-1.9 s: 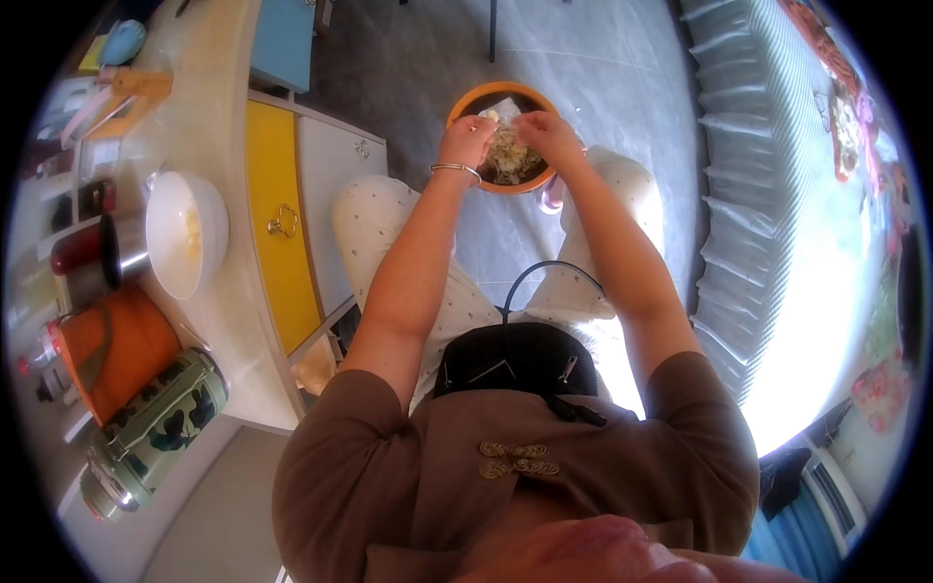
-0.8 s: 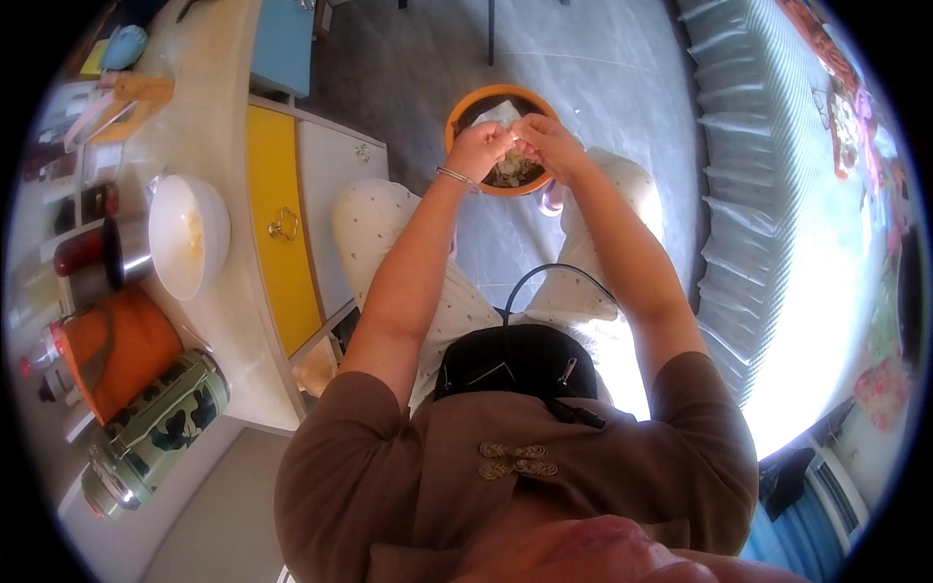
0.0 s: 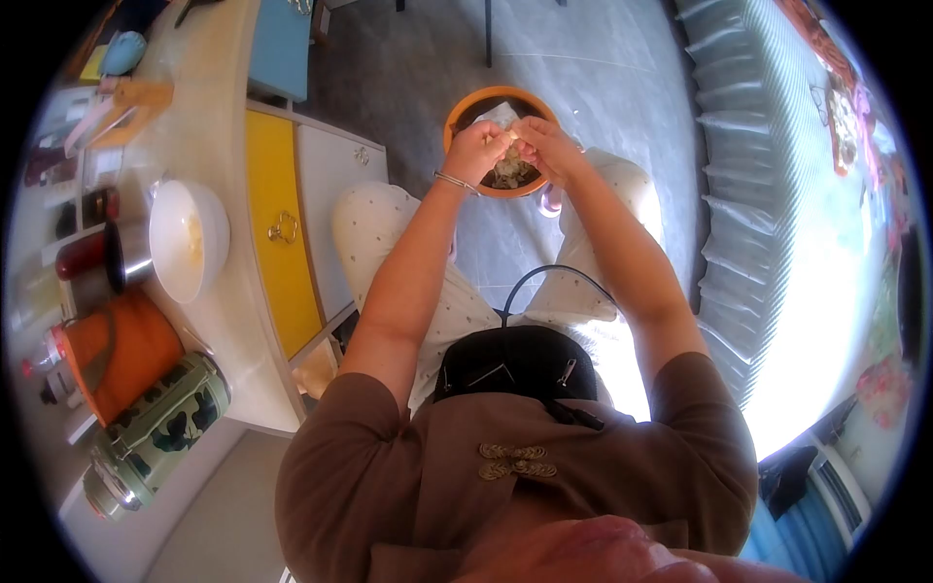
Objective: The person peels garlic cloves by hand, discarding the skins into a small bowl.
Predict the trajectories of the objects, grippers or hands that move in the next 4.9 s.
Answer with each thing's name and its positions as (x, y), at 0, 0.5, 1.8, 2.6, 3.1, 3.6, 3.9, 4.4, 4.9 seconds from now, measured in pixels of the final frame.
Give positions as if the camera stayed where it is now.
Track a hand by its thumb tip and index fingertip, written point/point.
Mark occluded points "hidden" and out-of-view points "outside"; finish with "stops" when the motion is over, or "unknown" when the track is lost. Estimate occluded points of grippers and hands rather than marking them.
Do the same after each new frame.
garlic clove: (513, 134) (505, 133) (500, 128) (507, 127) (510, 131) (513, 139) (481, 138) (485, 146) (505, 131)
left hand: (510, 136)/(506, 143) (504, 133)/(501, 137) (493, 138)/(488, 140) (498, 133)/(492, 138) (502, 133)/(500, 134) (483, 117)/(489, 140) (467, 110)/(491, 127) (470, 109)/(498, 127) (498, 130)/(499, 130)
right hand: (516, 126)/(517, 135) (512, 123)/(502, 133) (511, 128)/(504, 121) (521, 110)/(506, 123) (514, 118)/(510, 131) (514, 119)/(506, 128) (516, 117)/(507, 129) (491, 140)/(485, 139) (510, 125)/(508, 130)

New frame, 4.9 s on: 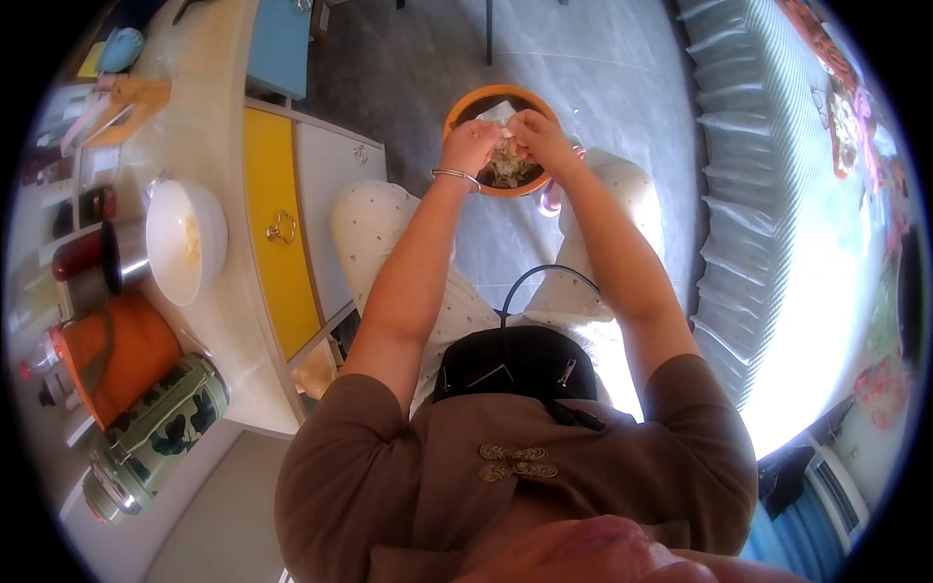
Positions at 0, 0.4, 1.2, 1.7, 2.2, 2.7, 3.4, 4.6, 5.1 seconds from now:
left hand: (499, 129)/(499, 130) (503, 138)/(500, 137) (490, 131)/(490, 137) (485, 130)/(483, 137) (492, 129)/(490, 136) (501, 127)/(494, 128) (506, 141)/(489, 141) (489, 137)/(480, 138) (492, 124)/(495, 129)
right hand: (511, 125)/(509, 130) (513, 125)/(509, 134) (502, 132)/(498, 124) (511, 121)/(497, 120) (516, 117)/(500, 116) (506, 134)/(499, 122) (512, 145)/(499, 136) (517, 117)/(502, 108) (512, 123)/(495, 116)

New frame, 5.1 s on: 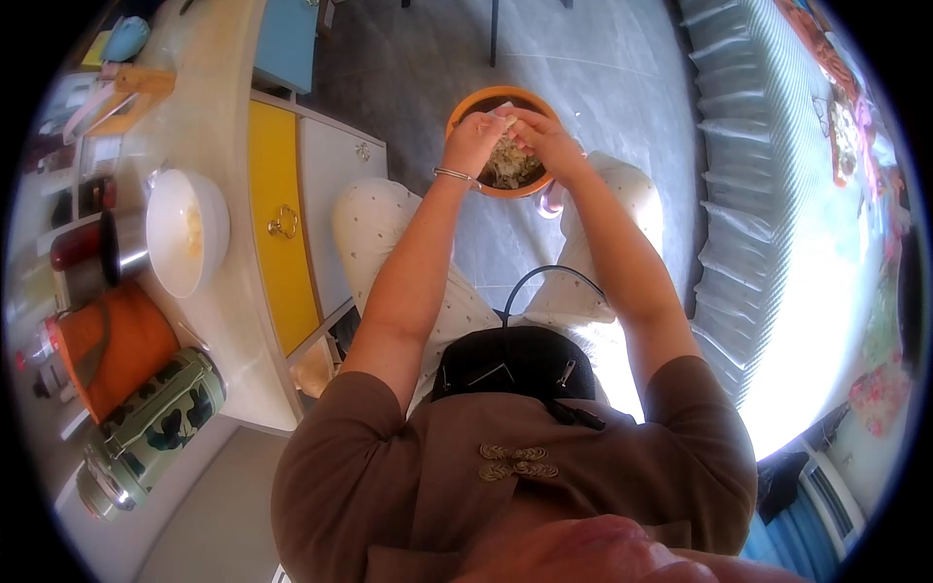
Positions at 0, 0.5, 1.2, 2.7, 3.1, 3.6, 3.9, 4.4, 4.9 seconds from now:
garlic clove: (512, 121) (513, 128) (508, 125) (518, 120) (533, 123) (523, 124) (519, 118) (514, 129) (511, 126)
right hand: (518, 123)/(501, 116) (513, 123)/(498, 117) (512, 124)/(506, 121) (523, 114)/(506, 116) (538, 106)/(524, 105) (530, 108)/(518, 110) (528, 108)/(522, 120) (517, 118)/(518, 126) (516, 118)/(517, 124)

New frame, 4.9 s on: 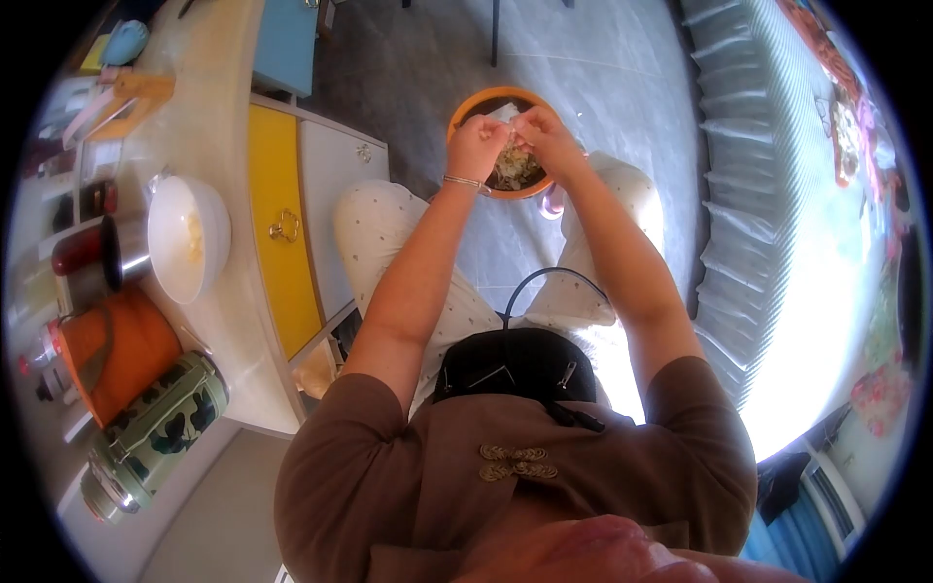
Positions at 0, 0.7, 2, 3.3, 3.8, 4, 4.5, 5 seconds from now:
right hand: (517, 121)/(517, 126) (512, 123)/(508, 125) (507, 124)/(501, 125) (505, 121)/(499, 118) (511, 120)/(501, 124) (510, 119)/(500, 123) (524, 110)/(509, 113) (525, 111)/(517, 107)

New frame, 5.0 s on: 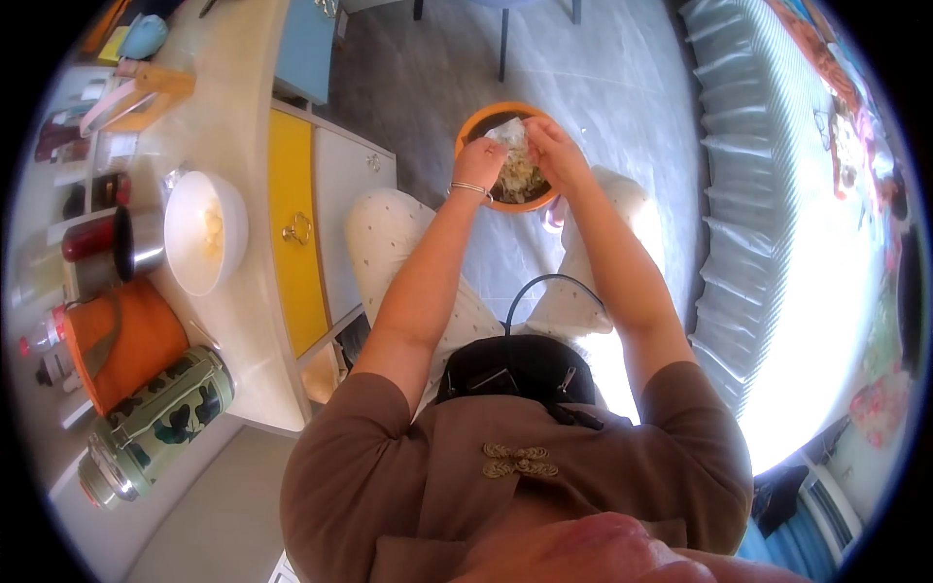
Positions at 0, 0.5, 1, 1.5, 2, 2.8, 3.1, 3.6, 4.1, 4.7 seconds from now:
garlic clove: (526, 131) (523, 134) (516, 137) (510, 142) (516, 137) (517, 137) (514, 136) (511, 143) (511, 138) (519, 138)
right hand: (531, 127)/(524, 123) (529, 130)/(521, 123) (521, 140)/(513, 131) (517, 143)/(505, 135) (524, 134)/(511, 130) (525, 133)/(515, 129) (520, 138)/(513, 131) (513, 143)/(508, 139) (518, 136)/(502, 134) (528, 130)/(508, 128)

